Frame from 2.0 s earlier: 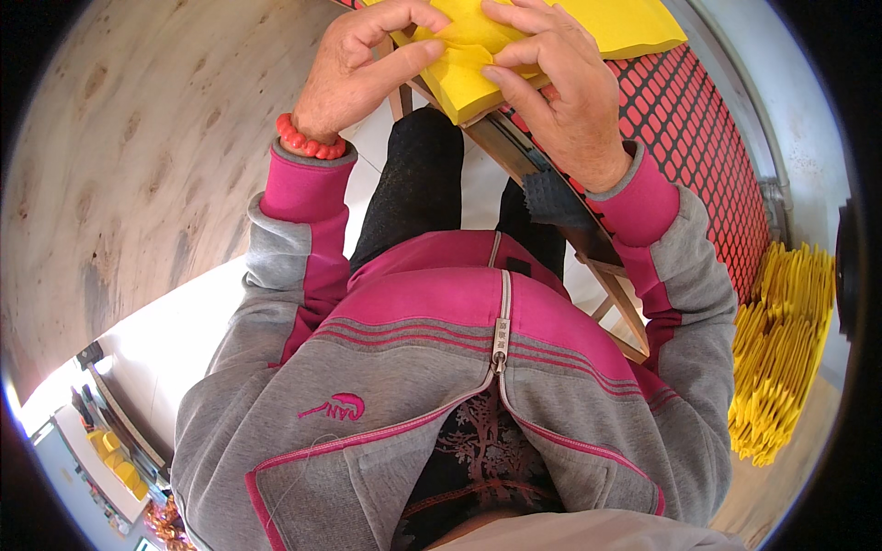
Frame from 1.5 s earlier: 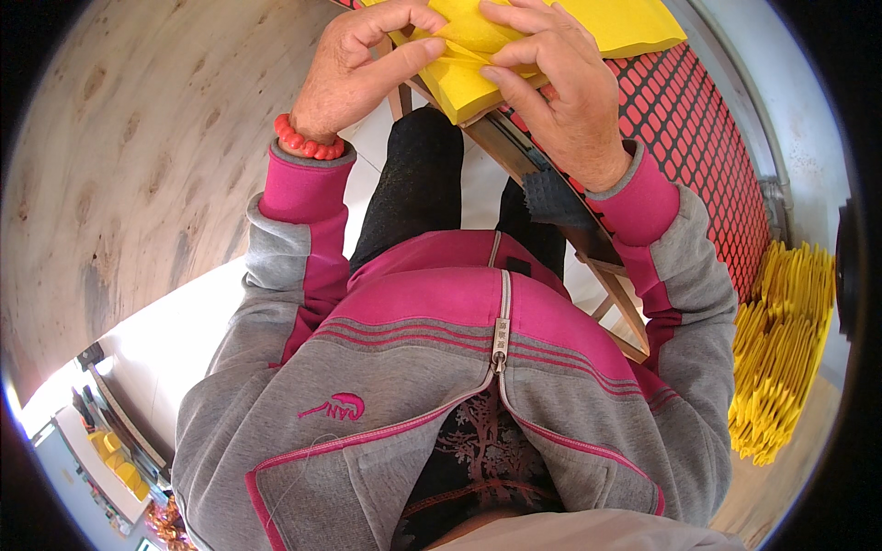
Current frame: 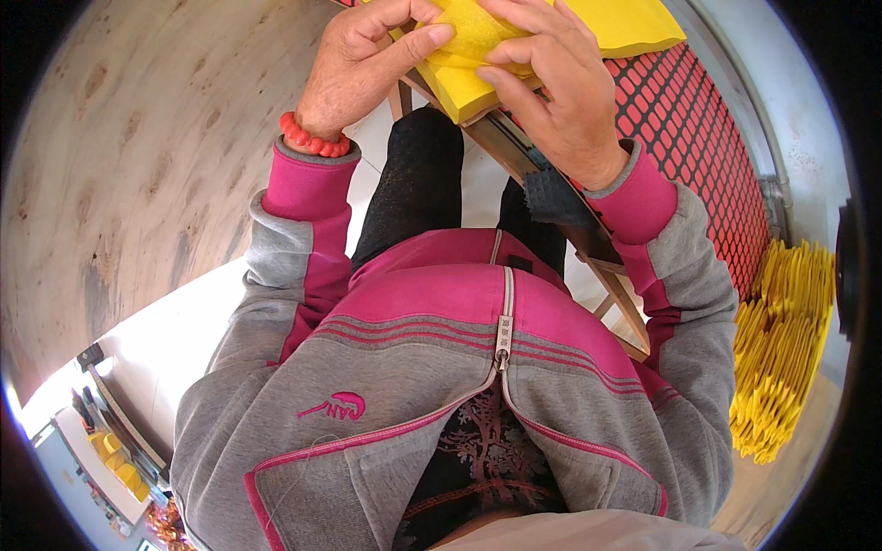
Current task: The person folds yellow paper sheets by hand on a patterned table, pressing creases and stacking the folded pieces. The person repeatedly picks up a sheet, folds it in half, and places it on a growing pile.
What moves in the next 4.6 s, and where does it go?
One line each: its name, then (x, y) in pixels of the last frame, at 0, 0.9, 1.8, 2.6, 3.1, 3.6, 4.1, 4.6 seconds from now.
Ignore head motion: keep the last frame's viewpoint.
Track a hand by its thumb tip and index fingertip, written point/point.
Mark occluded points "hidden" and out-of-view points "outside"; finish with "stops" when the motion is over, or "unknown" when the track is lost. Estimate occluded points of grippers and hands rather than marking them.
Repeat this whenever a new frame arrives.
bunch of yellow paper sheets: (471, 17) (466, 17) (489, 19) (468, 34) (510, 16) (521, 14) stops
left hand: (440, 38)/(435, 42) (427, 35)/(432, 43) (453, 57)/(450, 40) (436, 11)/outside (411, 21)/(421, 28) (416, 37)/(444, 40) (413, 34)/(445, 36) (429, 51)/(440, 45)
right hand: (492, 75)/(505, 61) (493, 70)/(510, 60) (512, 58)/(536, 42) (566, 217)/(569, 205) (569, 217)/(573, 212) (516, 143)/(513, 119) (493, 96)/(481, 79) (481, 78)/(485, 61)

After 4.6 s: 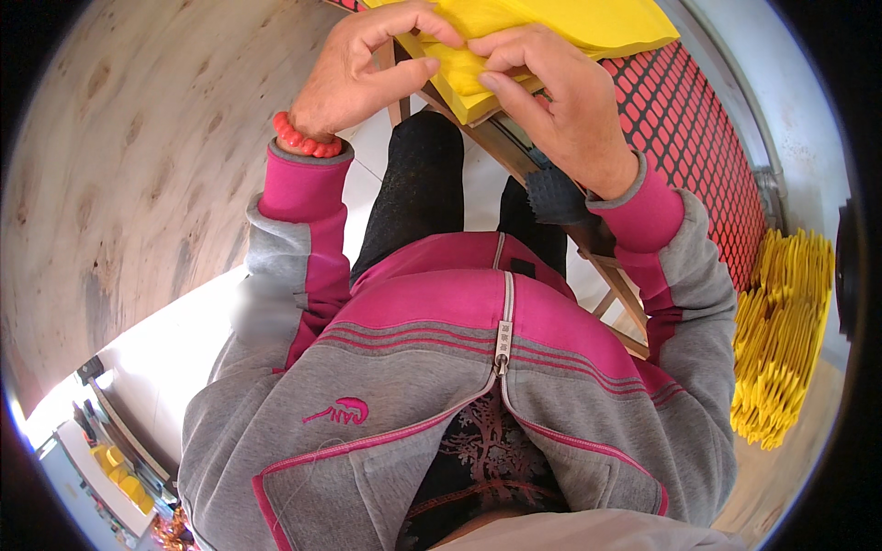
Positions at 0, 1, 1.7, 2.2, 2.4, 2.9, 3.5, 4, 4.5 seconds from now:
bunch of yellow paper sheets: (524, 14) (526, 14) (524, 17) (528, 16) (528, 16) (527, 15) outside outside outside
right hand: (490, 80)/(494, 63) (494, 85)/(496, 64) (489, 92)/(489, 76) (487, 89)/(501, 69) (488, 88)/(504, 70) (489, 89)/(503, 69) (518, 63)/outside (536, 46)/(532, 28) (552, 45)/(541, 37)

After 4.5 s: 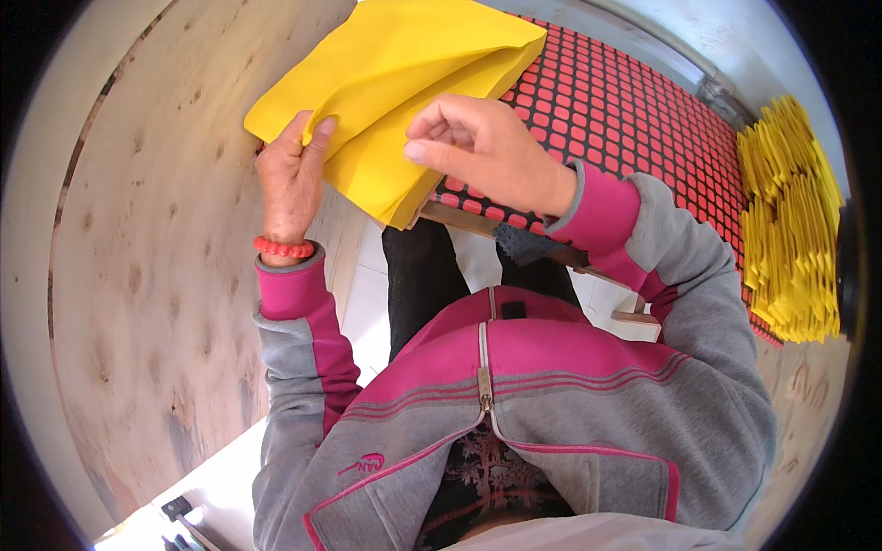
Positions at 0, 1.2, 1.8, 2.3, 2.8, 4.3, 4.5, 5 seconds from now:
bunch of yellow paper sheets: (386, 66) (619, 148) (617, 158) (616, 166) (622, 161) (637, 166) (638, 170) (638, 158)
left hand: (327, 121)/(327, 116) (676, 247)/(676, 243) (622, 128)/(620, 93) (616, 135)/(609, 88) (621, 134)/(616, 92) (624, 151)/(617, 109) stops
right hand: (410, 152)/(411, 140) (678, 113)/(667, 116) (662, 92)/(662, 94) (652, 96)/(658, 86) (673, 115)/(675, 121) (697, 152)/(700, 150) (692, 156)/(698, 153) (701, 114)/(693, 126)

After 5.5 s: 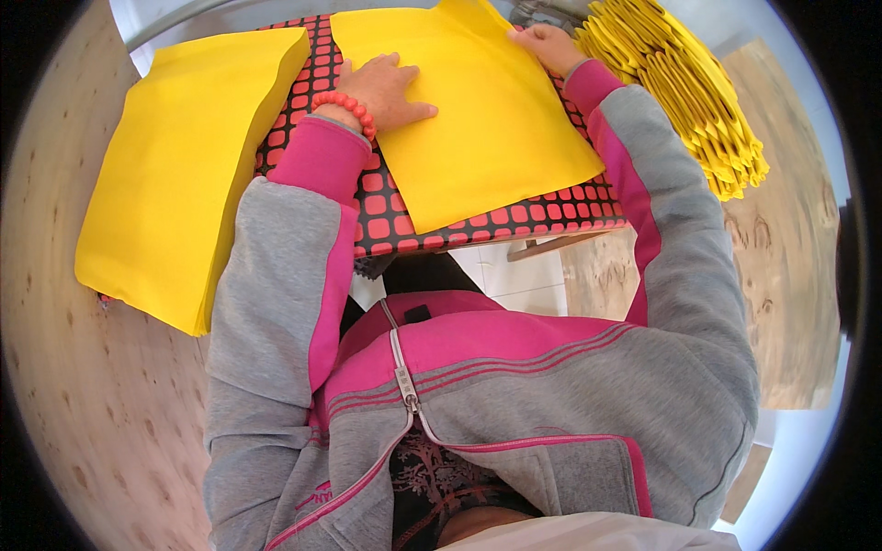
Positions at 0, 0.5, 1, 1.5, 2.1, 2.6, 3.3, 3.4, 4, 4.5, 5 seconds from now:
bunch of yellow paper sheets: (462, 113) (459, 111) (466, 109) (465, 106) (463, 105) (461, 109) (466, 108) (467, 108) (475, 87) (451, 109) (456, 134)
left hand: (428, 111)/(408, 72) (424, 107)/(402, 70) (425, 105)/(399, 70) (425, 102)/(399, 69) (421, 99)/(397, 75) (417, 98)/(393, 76) (414, 98)/(389, 79) (413, 97)/(388, 79) (408, 87)/(387, 57) (402, 120)/(374, 76) (483, 188)/(477, 180)
right hand: (507, 35)/(509, 46) (516, 56)/(519, 63) (543, 53)/(539, 76) (542, 65)/(536, 79) (505, 28)/(503, 39) (496, 27)/(500, 39) (489, 30)/(501, 30) (495, 31)/(504, 36) (520, 37)/(520, 46) (547, 88)/(538, 87) (559, 147)/(547, 138)

